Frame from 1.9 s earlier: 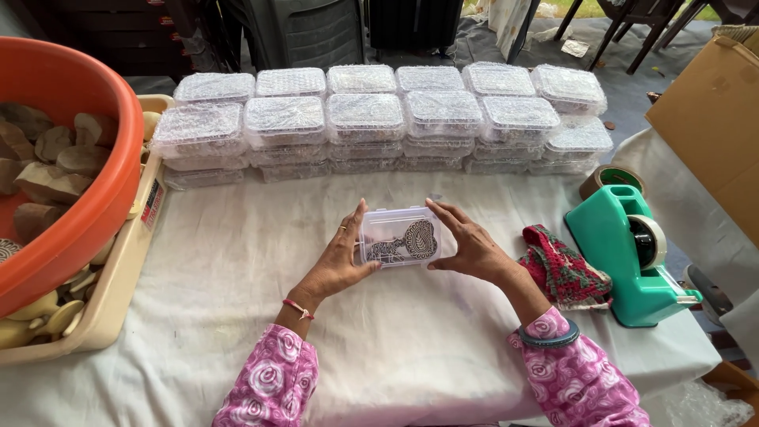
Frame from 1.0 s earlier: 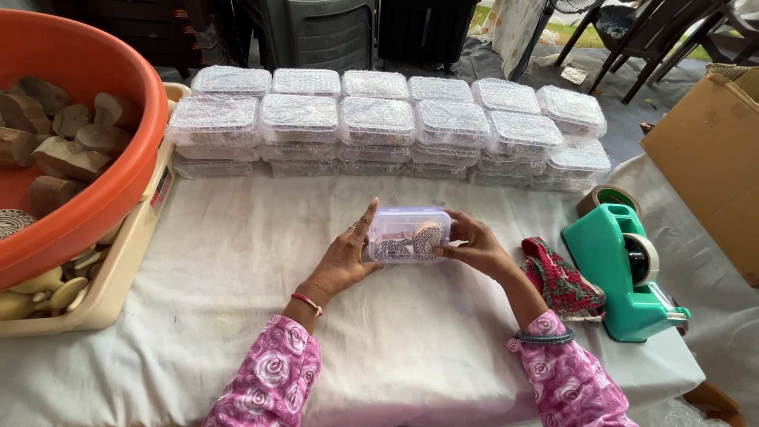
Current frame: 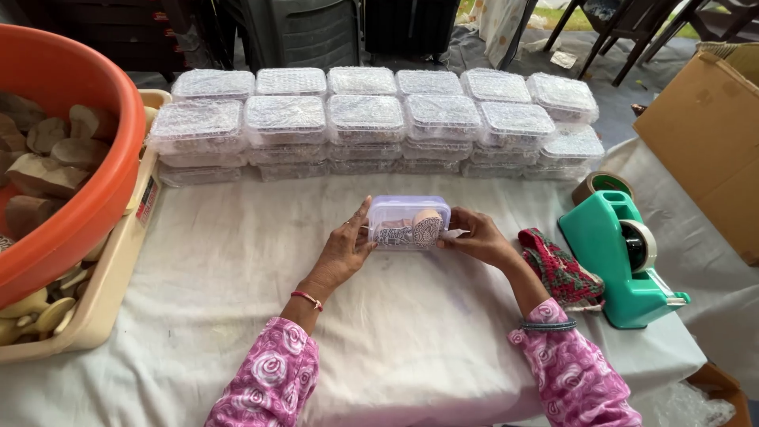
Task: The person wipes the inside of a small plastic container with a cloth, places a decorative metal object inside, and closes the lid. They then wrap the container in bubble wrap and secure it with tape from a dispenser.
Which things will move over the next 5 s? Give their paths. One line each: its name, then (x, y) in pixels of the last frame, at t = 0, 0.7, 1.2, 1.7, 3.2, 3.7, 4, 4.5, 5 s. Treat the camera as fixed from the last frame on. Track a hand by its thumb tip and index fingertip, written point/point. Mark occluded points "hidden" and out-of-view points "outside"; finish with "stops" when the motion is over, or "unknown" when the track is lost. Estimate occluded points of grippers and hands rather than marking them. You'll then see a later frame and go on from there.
clear plastic container with patterned block inside: (408, 223) (411, 224) (407, 220) (412, 218) (448, 192) (432, 196) (441, 185) (443, 193) (449, 197)
left hand: (378, 247)/(369, 196) (362, 241)/(357, 213) (354, 239)/(363, 210) (368, 245)/(369, 215) (490, 367)/(513, 342) (472, 410)/(482, 392) unknown
right hand: (440, 244)/(437, 215) (454, 226)/(447, 215) (446, 242)/(442, 218) (442, 242)/(439, 221) (470, 208)/(470, 191) (457, 213)/(458, 197) (463, 207)/(462, 191) (467, 210)/(468, 197) (478, 203)/(474, 193)

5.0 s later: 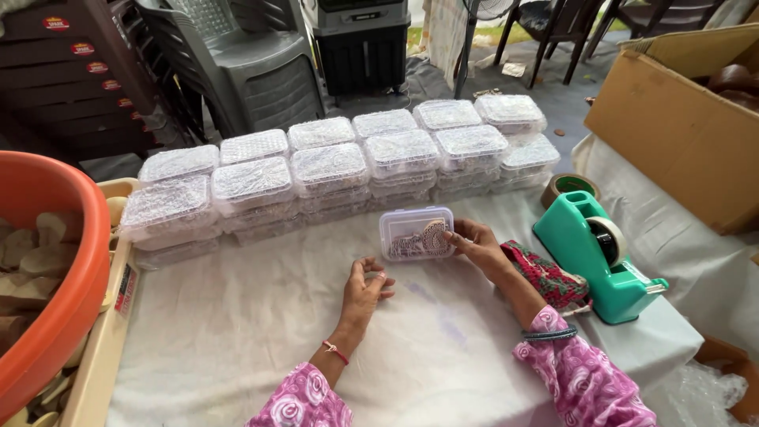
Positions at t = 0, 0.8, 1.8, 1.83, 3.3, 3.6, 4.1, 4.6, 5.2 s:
clear plastic container with patterned block inside: (416, 234) (402, 250) (416, 273) (416, 273) (408, 274) stops
bubble wrap sheet: hidden hidden hidden hidden (460, 286) (423, 269) (395, 252) (373, 257) (375, 241)
left hand: (384, 272)/(376, 258) (384, 265)/(385, 259) (402, 280)/(380, 246) (401, 279)/(380, 247) (389, 273)/(376, 247) (401, 288)/(383, 249) (345, 250)/(345, 249) (313, 245)/(303, 232) (379, 271)/(372, 251)
right hand: (446, 233)/(442, 222) (436, 250)/(428, 237) (472, 276)/(474, 266) (487, 278)/(489, 265) (484, 261)/(492, 252) (431, 251)/(437, 249) (478, 221)/(479, 204) (439, 253)/(431, 243) (445, 239)/(438, 241)

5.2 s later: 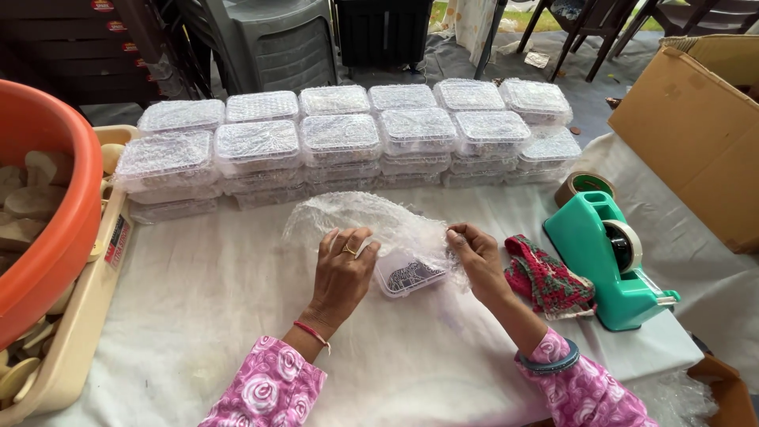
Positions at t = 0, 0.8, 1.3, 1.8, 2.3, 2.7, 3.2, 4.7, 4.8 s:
bubble wrap sheet: (379, 228) (399, 233) (397, 245) (405, 249) (411, 264) (405, 265) (412, 266) (421, 268) (419, 267)
left hand: (380, 260)/(376, 238) (328, 252)/(329, 253) (314, 256)/(325, 256) (414, 303)/(416, 262) (417, 329)/(418, 313) (435, 344)/(429, 316) (416, 312)/(401, 245) (403, 319)/(369, 242) (403, 320)/(369, 243)
right hand: (452, 233)/(445, 234) (484, 213)/(495, 195) (465, 264)/(462, 256) (458, 243)/(464, 236) (481, 209)/(484, 203) (467, 218)/(467, 202) (464, 230)/(467, 226) (494, 203)/(488, 209) (479, 211)/(475, 212)

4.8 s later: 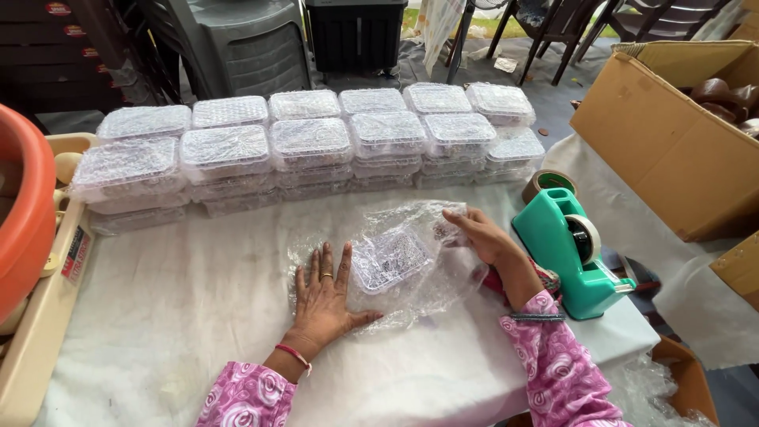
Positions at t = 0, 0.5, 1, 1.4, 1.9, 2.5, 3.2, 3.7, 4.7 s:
bubble wrap sheet: (397, 266) (397, 260) (393, 264) (382, 274) (376, 273) (379, 263) (372, 261) (369, 269) (370, 269)
left hand: (383, 318)/(347, 244) (382, 319)/(347, 244) (384, 319)/(346, 244) (343, 315)/(306, 255) (392, 298)/(362, 239) (368, 305)/(346, 238) (309, 253)/(300, 238) (373, 325)/(366, 298) (377, 306)/(361, 283)
right hand: (453, 208)/(450, 210) (469, 208)/(467, 178) (485, 198)/(501, 172) (390, 252)/(385, 223) (407, 233)/(397, 231) (416, 291)/(399, 223) (433, 222)/(426, 213) (412, 318)/(416, 297) (404, 336)/(401, 294)

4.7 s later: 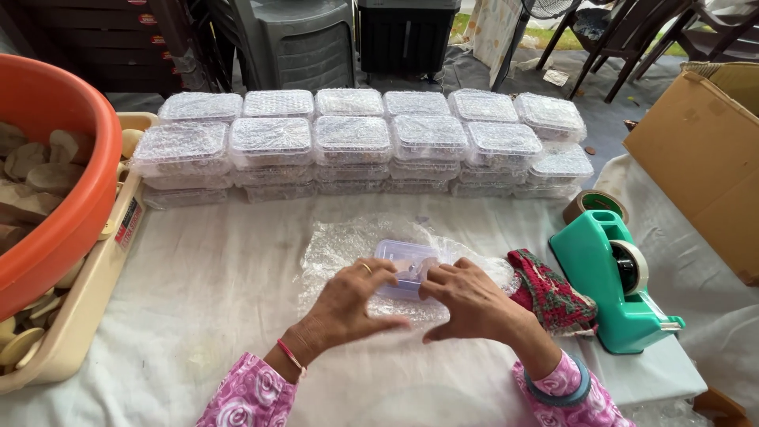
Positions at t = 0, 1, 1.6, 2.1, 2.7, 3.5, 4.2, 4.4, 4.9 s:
bubble wrap sheet: (397, 268) (400, 264) (399, 257) (398, 256) (403, 249) (394, 249) (391, 269) (388, 269) (400, 272)
left hand: (401, 306)/(387, 282) (413, 305)/(406, 303) (411, 271)/(399, 280) (410, 265)/(398, 273) (350, 258)/(351, 260) (404, 298)/(407, 272) (411, 304)/(414, 283) (411, 305)/(412, 283) (407, 300)/(410, 272)
right hand: (425, 340)/(426, 297) (480, 236)/(491, 212) (458, 281)/(456, 271) (427, 281)/(429, 255) (426, 257)/(440, 258) (428, 259)/(441, 262) (401, 234)/(403, 214) (400, 242)/(406, 236) (417, 285)/(411, 262)

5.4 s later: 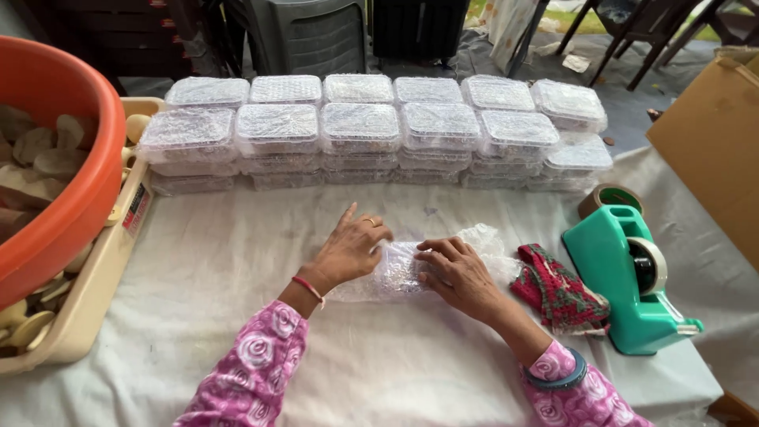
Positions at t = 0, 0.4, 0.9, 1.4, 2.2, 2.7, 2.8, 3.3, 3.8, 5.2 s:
left hand: (376, 249)/(391, 233) (364, 276)/(366, 263) (425, 293)/(415, 244) (426, 292)/(414, 250) (427, 292)/(420, 256) (426, 291)/(419, 255) (427, 291)/(419, 256) (427, 291)/(419, 256) (425, 293)/(415, 253) (371, 265)/(356, 259)
right hand: (421, 275)/(419, 256) (421, 273)/(416, 253) (428, 274)/(422, 244) (456, 266)/(455, 262) (494, 252)/(480, 236) (490, 252)/(481, 227) (514, 240)/(505, 232) (479, 258)/(481, 251) (445, 267)/(448, 256) (413, 266)/(412, 239)

